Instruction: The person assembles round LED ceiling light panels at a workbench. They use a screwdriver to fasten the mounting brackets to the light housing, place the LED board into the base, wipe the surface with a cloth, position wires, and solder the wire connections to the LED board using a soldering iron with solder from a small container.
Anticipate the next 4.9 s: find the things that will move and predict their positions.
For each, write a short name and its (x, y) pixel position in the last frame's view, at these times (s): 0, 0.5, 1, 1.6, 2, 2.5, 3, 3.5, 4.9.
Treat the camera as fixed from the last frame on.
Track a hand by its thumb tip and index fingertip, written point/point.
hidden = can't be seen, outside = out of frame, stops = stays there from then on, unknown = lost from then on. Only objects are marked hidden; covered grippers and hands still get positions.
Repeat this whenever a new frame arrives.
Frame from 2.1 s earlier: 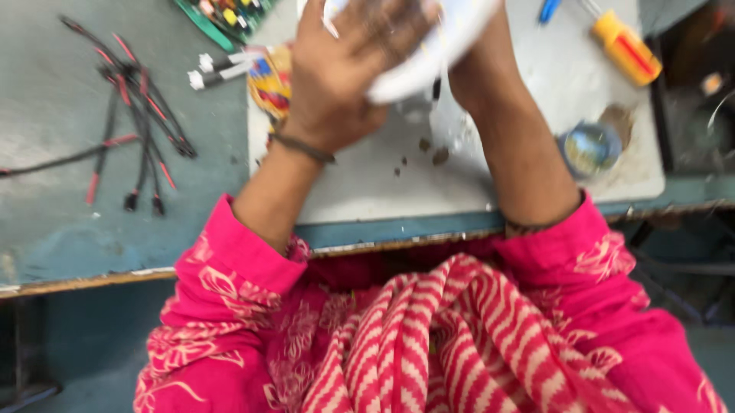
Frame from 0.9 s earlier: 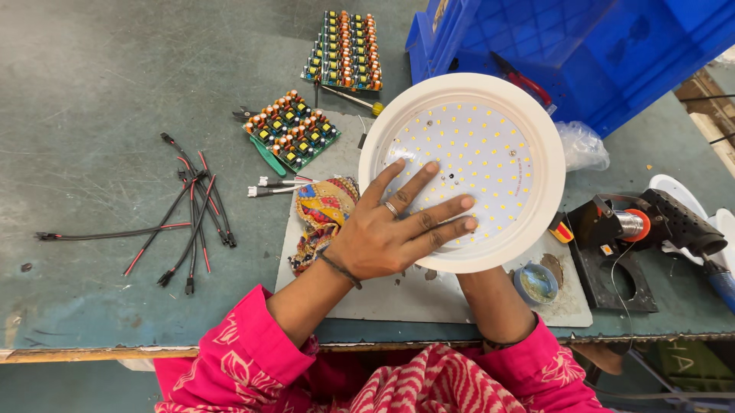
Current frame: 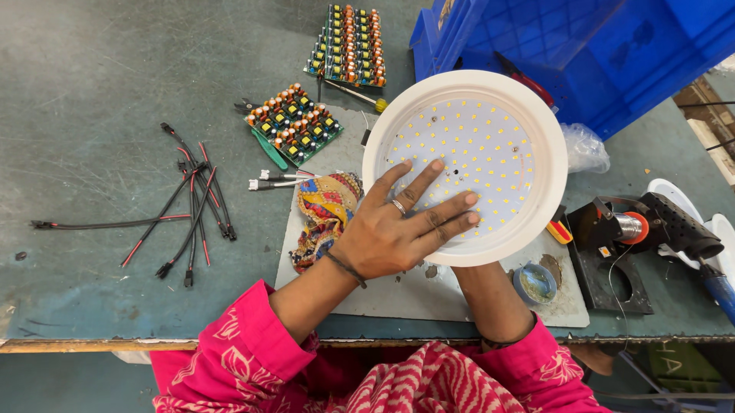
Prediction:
round white LED light panel: (465, 168) (463, 167) (457, 164) (454, 162) (446, 159) (439, 163) (426, 165) (424, 168) (376, 262)
white cable with connector: hidden hidden hidden hidden hidden hidden (421, 167) (416, 169) (415, 330)
left hand: (444, 233)/(475, 214) (443, 231)/(474, 215) (441, 229)/(469, 212) (439, 227)/(469, 211) (430, 219)/(465, 207) (424, 219)/(461, 205) (409, 222)/(452, 204) (410, 229)/(449, 207) (411, 349)/(413, 288)
right hand: (484, 171)/(448, 148) (425, 193)/(421, 165) (452, 172)/(426, 147) (466, 168)/(429, 146) (467, 159)/(425, 140) (462, 164)/(428, 143) (436, 179)/(441, 148) (426, 193)/(440, 162) unknown

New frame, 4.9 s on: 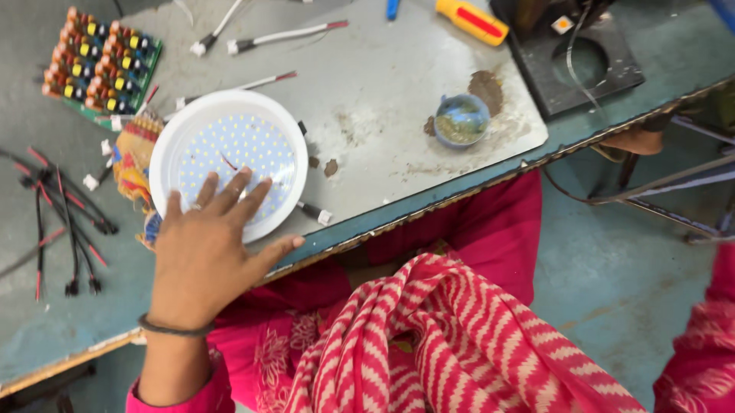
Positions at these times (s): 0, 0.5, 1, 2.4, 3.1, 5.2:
round white LED light panel: (229, 166) (156, 176) stops
round white LED light panel: hidden (539, 145) (361, 180) (209, 193) (208, 235) (152, 204)
yellow and red screwdriver: (462, 15) (462, 15) (462, 15) (351, 195) (325, 236) hidden
white cable with connector: (287, 36) (287, 36) (287, 36) (287, 36) (287, 36) (366, 137)
white cable with connector: (314, 212) hidden hidden (269, 220) stops
left hand: (294, 236)/(266, 176) (295, 187)/(363, 103) (299, 234)/(317, 176) (268, 275)/(238, 240) (272, 310)/(246, 306) (198, 295)/(130, 261)

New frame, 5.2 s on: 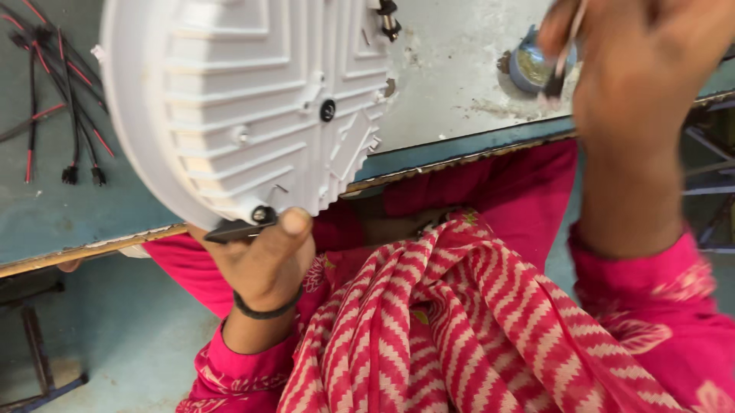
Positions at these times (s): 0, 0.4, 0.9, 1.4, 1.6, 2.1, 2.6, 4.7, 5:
round white LED light panel: (253, 98) (348, 105) (349, 116) (358, 129) (356, 133) (394, 147) (468, 164) (293, 58) (294, 57)
multicoloured cloth rag: (144, 59) (144, 59) (144, 59) (144, 59) (144, 59) (144, 59) (144, 59) outside (273, 59)
white cable with connector: (565, 55) (421, 139) (425, 149) (429, 151) (425, 157) (420, 167) hidden hidden hidden
left hand: (297, 221)/(211, 166) (363, 203)/(340, 169) (367, 202)/(351, 178) (377, 216)/(360, 187) (380, 220)/(362, 193) (410, 236)/(400, 207) (429, 253)/(485, 213) (310, 127)/(324, 93) (312, 129)/(331, 97)
right hand: outside (432, 148)/(426, 138) (407, 145)/(404, 144) (406, 150)/(409, 156) (399, 156)/(407, 166) (435, 170)/(422, 158) (450, 169)/(450, 138) outside (272, 48)/(251, 33)

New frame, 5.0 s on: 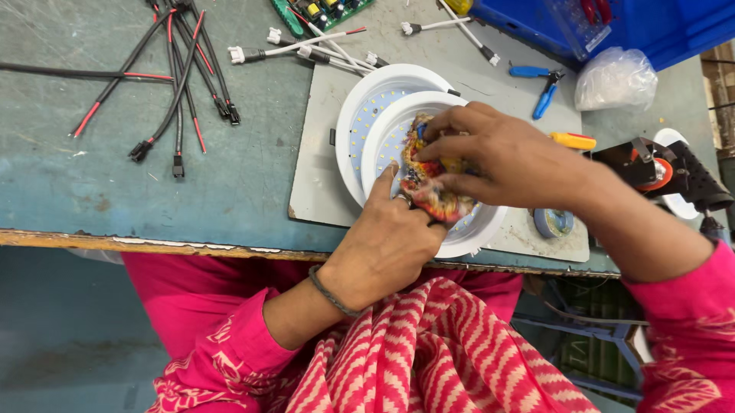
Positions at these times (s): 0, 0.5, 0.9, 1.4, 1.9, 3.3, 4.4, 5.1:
round white LED light panel: (434, 174) (434, 175) (437, 175) (440, 179) (443, 180) (439, 183) (177, 131) (261, 158)
multicoloured cloth rag: (432, 174) (431, 177) (579, 84) (431, 172) (428, 176) (442, 173) (513, 167) (419, 181)
white cable with connector: hidden hidden hidden hidden hidden hidden (354, 222) (375, 227)
left hand: (426, 232)/(449, 215) (425, 235)/(454, 213) (428, 237)/(453, 212) (433, 237)/(460, 213) (436, 236)/(456, 217) (423, 245)/(452, 223) (227, 318)/(126, 234) (257, 302)/(202, 228)
right hand: (443, 171)/(429, 152) (439, 159)/(443, 147) (630, 20)/(613, 35) (450, 188)/(425, 170) (456, 198)/(430, 175) (475, 203)/(447, 186) (541, 163)/(529, 162) (413, 172)/(409, 153)

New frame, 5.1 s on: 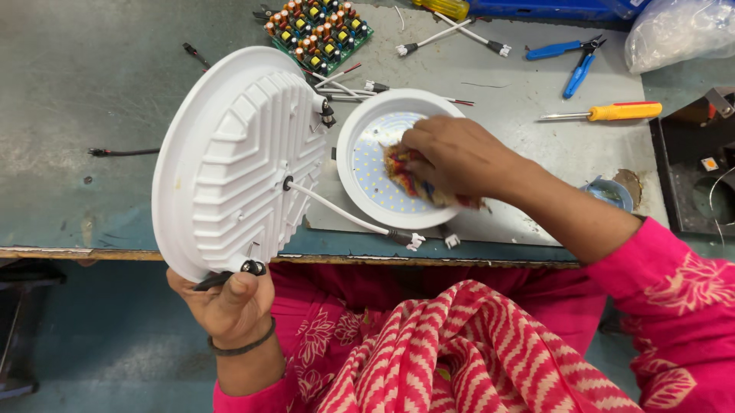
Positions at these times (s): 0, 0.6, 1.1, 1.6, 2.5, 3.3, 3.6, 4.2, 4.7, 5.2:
round white LED light panel: (241, 170) (272, 171) (269, 175) (287, 179) (460, 221) (416, 205) (414, 206) (439, 210) (439, 208) (432, 213)
multicoloured cloth rag: (416, 176) (441, 197) (562, 144) (426, 185) (555, 98) (548, 104) stops
white cable with connector: (350, 217) (367, 221) (368, 225) (376, 227) hidden hidden hidden hidden hidden hidden
left hand: (244, 277)/(207, 224) (269, 276)/(248, 228) (266, 281)/(228, 228) (282, 283)/(255, 228) (403, 295)/(446, 271) (393, 237)/(392, 202) (392, 218)/(402, 192) (422, 211)/(417, 207) (421, 201)/(418, 183) (424, 223)/(423, 217)
right hand: (410, 168)/(405, 151) (434, 160)/(427, 158) (550, 98)/(542, 94) (422, 177)/(434, 171) (525, 119)/(568, 59) (433, 271)/(429, 261) (408, 276)/(404, 269) (442, 273)/(440, 266) (436, 270)/(436, 266) (431, 284)/(438, 272)

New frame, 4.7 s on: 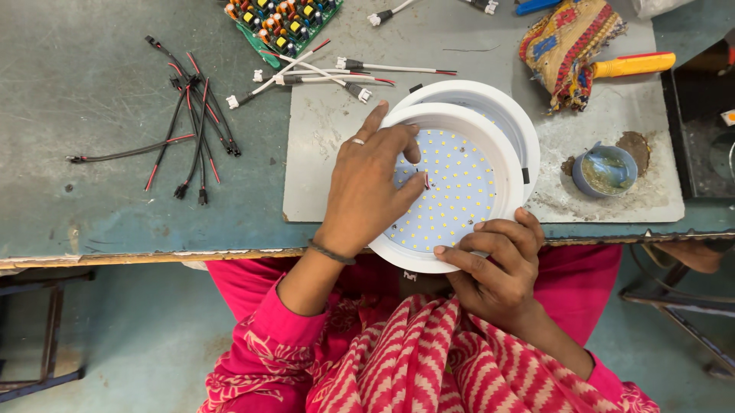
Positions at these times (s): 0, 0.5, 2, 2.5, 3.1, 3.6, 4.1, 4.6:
round white LED light panel: (440, 187) (431, 194) (473, 190) (473, 189) (471, 189) (469, 190) stops
small blue flux container: (604, 171) (604, 171) (511, 184) (502, 183) (495, 188) (562, 171) (634, 163) (621, 164)
left hand: (419, 180)/(415, 160) (423, 205)/(422, 198) (454, 199)/(453, 196) (455, 198)/(454, 192) (455, 199)/(453, 193) (459, 197)/(449, 198) (447, 195)/(436, 200) (452, 202)/(443, 200)
right hand: (440, 256)/(439, 252) (433, 272)/(441, 259) (509, 217)/(574, 137) (505, 216)/(562, 135) (497, 216)/(549, 142) (549, 204)/(670, 142) (603, 192)/(732, 147) (511, 271)/(522, 242)

